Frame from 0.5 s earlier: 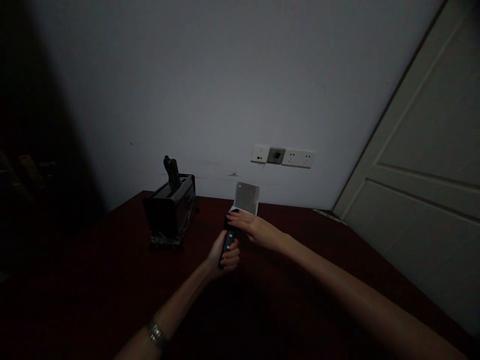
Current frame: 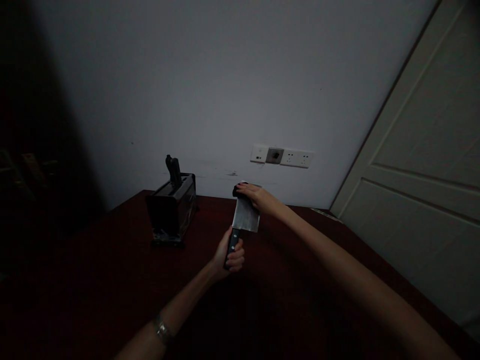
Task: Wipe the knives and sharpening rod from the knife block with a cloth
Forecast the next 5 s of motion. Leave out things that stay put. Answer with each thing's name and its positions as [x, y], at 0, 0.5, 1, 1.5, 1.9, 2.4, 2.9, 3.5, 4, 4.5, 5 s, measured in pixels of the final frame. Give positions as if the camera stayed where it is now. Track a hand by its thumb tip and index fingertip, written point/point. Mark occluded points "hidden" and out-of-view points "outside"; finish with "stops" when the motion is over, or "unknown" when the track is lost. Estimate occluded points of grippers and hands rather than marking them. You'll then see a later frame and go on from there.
steel cleaver with hole in blade: [242, 221] [245, 223] [247, 222] [243, 218] [249, 225] [241, 222] [233, 201] [233, 202] [239, 218] [240, 216] [231, 214]
black and white cloth: [241, 190] [253, 189] [262, 196] [257, 228] [255, 206] [244, 204] [231, 210] [234, 211] [243, 191] [245, 181] [238, 201]
left hand: [233, 228]/[235, 249] [235, 231]/[237, 253] [236, 232]/[237, 255] [233, 230]/[234, 252] [239, 234]/[239, 258] [233, 229]/[234, 251] [224, 223]/[227, 241] [224, 224]/[227, 243] [229, 227]/[230, 248] [228, 226]/[229, 248] [223, 223]/[226, 244]
right hand: [251, 197]/[235, 192] [259, 192]/[247, 185] [273, 210]/[255, 198] [267, 245]/[244, 236] [264, 220]/[246, 210] [247, 213]/[236, 205] [236, 219]/[220, 215] [237, 221]/[220, 215] [246, 201]/[231, 193] [249, 189]/[235, 183] [244, 212]/[225, 205]

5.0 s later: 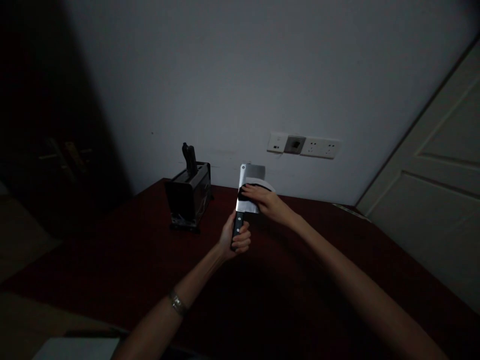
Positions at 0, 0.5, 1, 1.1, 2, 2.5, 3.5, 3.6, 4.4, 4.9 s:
steel cleaver with hole in blade: [246, 203] [242, 192] [248, 201] [245, 193] [256, 195] [251, 204] [253, 207] [252, 205] [260, 199] [266, 192]
black and white cloth: [253, 190] [251, 199] [259, 183] [256, 199] [261, 199] [262, 197] [271, 201] [270, 208] [271, 200] [270, 201]
left hand: [237, 212]/[240, 232] [232, 208]/[235, 228] [238, 213]/[239, 233] [236, 211]/[238, 231] [244, 218]/[245, 240] [242, 217]/[244, 238] [244, 218]/[245, 240] [242, 217]/[243, 238] [248, 220]/[248, 243] [250, 221]/[250, 244]
right hand: [259, 201]/[240, 194] [255, 214]/[236, 204] [262, 195]/[245, 186] [260, 211]/[240, 202] [263, 213]/[242, 204] [265, 210]/[246, 200] [281, 218]/[260, 205] [278, 227]/[255, 215] [260, 214]/[254, 214] [255, 220]/[254, 217]

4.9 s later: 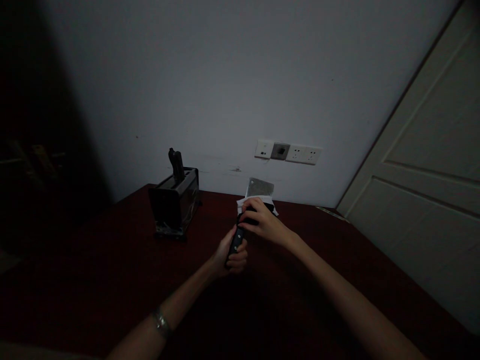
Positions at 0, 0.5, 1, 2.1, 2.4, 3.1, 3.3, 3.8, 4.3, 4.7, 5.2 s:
steel cleaver with hole in blade: [253, 198] [254, 196] [253, 194] [243, 208] [240, 206] [250, 203] [247, 204] [246, 202] [245, 199] [237, 205] [230, 201]
black and white cloth: [257, 207] [255, 204] [255, 204] [282, 219] [285, 218] [265, 211] [261, 209] [259, 209] [258, 208] [258, 223] [293, 227]
left hand: [237, 227]/[237, 250] [236, 226]/[237, 250] [236, 225]/[236, 248] [236, 227]/[242, 234] [244, 233]/[240, 236] [252, 239]/[250, 244] [251, 239]/[249, 242] [251, 238]/[248, 241] [252, 238]/[248, 242] [244, 230]/[241, 235] [237, 219]/[237, 224]
right hand: [242, 226]/[242, 223] [239, 225]/[239, 223] [240, 223]/[239, 223] [291, 204]/[289, 205] [296, 205]/[295, 204] [247, 223]/[245, 223] [252, 228]/[245, 227] [249, 228]/[246, 228] [243, 227]/[241, 228] [258, 221]/[254, 222] [290, 216]/[288, 214]

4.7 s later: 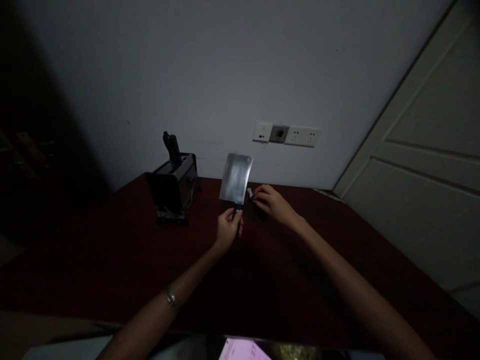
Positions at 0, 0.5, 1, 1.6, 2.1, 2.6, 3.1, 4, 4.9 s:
steel cleaver with hole in blade: [235, 188] [229, 184] [235, 178] [240, 177] [246, 177] [262, 172] [251, 179] [132, 99] [145, 126]
black and white cloth: [257, 203] [289, 206] [272, 235] stops
left hand: [243, 211]/[241, 217] [235, 200]/[236, 206] [238, 189]/[244, 195] [247, 178]/[252, 174] [248, 172]/[253, 173] [245, 143]/[244, 145] [264, 160]/[266, 157] [118, 29]/[127, 47] [144, 88]/[149, 94]
right hand: [256, 202]/[252, 203] [287, 196]/[286, 195] [264, 224]/[261, 219] [247, 199]/[244, 173] [255, 180]/[247, 161] [260, 141]/[256, 103] [249, 137]/[246, 86] [215, 230]/[218, 217] unknown

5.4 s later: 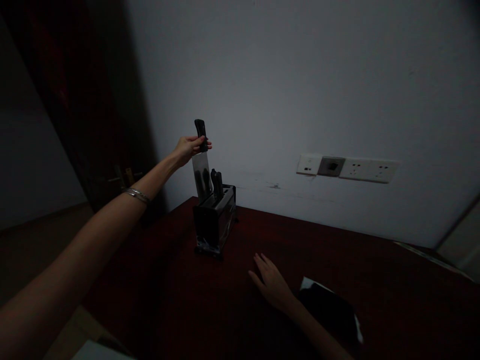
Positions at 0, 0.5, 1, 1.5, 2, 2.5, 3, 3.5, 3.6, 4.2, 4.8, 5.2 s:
steel cleaver with hole in blade: [201, 164] [202, 166] [202, 168] [203, 180] [206, 181] [206, 183] stops
left hand: [204, 137]/[208, 141] [205, 139]/[209, 142] [205, 142]/[209, 145] [208, 164]/[210, 165] [210, 185]/[212, 188] [211, 189]/[212, 190] [212, 195]/[213, 187] [182, 182]/[182, 179] [179, 188]/[179, 187] [187, 230]/[187, 227] stops

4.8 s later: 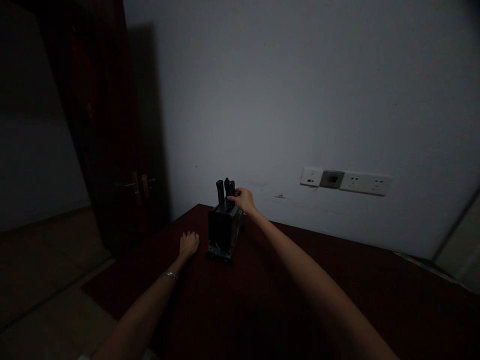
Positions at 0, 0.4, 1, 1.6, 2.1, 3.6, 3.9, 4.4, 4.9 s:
black and white cloth: [342, 312] [342, 312] [342, 312] [342, 312] [342, 312] [342, 312] [334, 307] [323, 299] [324, 299]
broad kitchen knife with black handle: [232, 193] [233, 188] [231, 177] [252, 163] [297, 192] [297, 243] [296, 232] [290, 234] [289, 246]
left hand: [197, 235]/[196, 237] [197, 234]/[195, 236] [198, 235]/[196, 237] [196, 235]/[195, 234] [202, 295]/[192, 296] [291, 246]/[301, 257] [289, 235]/[298, 247] [279, 236]/[285, 244] [276, 250]/[282, 258]
right hand: [229, 198]/[231, 194] [229, 191]/[232, 187] [227, 161]/[232, 157] [252, 140]/[257, 136] [299, 177]/[307, 172] [292, 275]/[288, 267] [308, 281]/[302, 255] [336, 307]/[324, 288] [337, 320]/[325, 305]

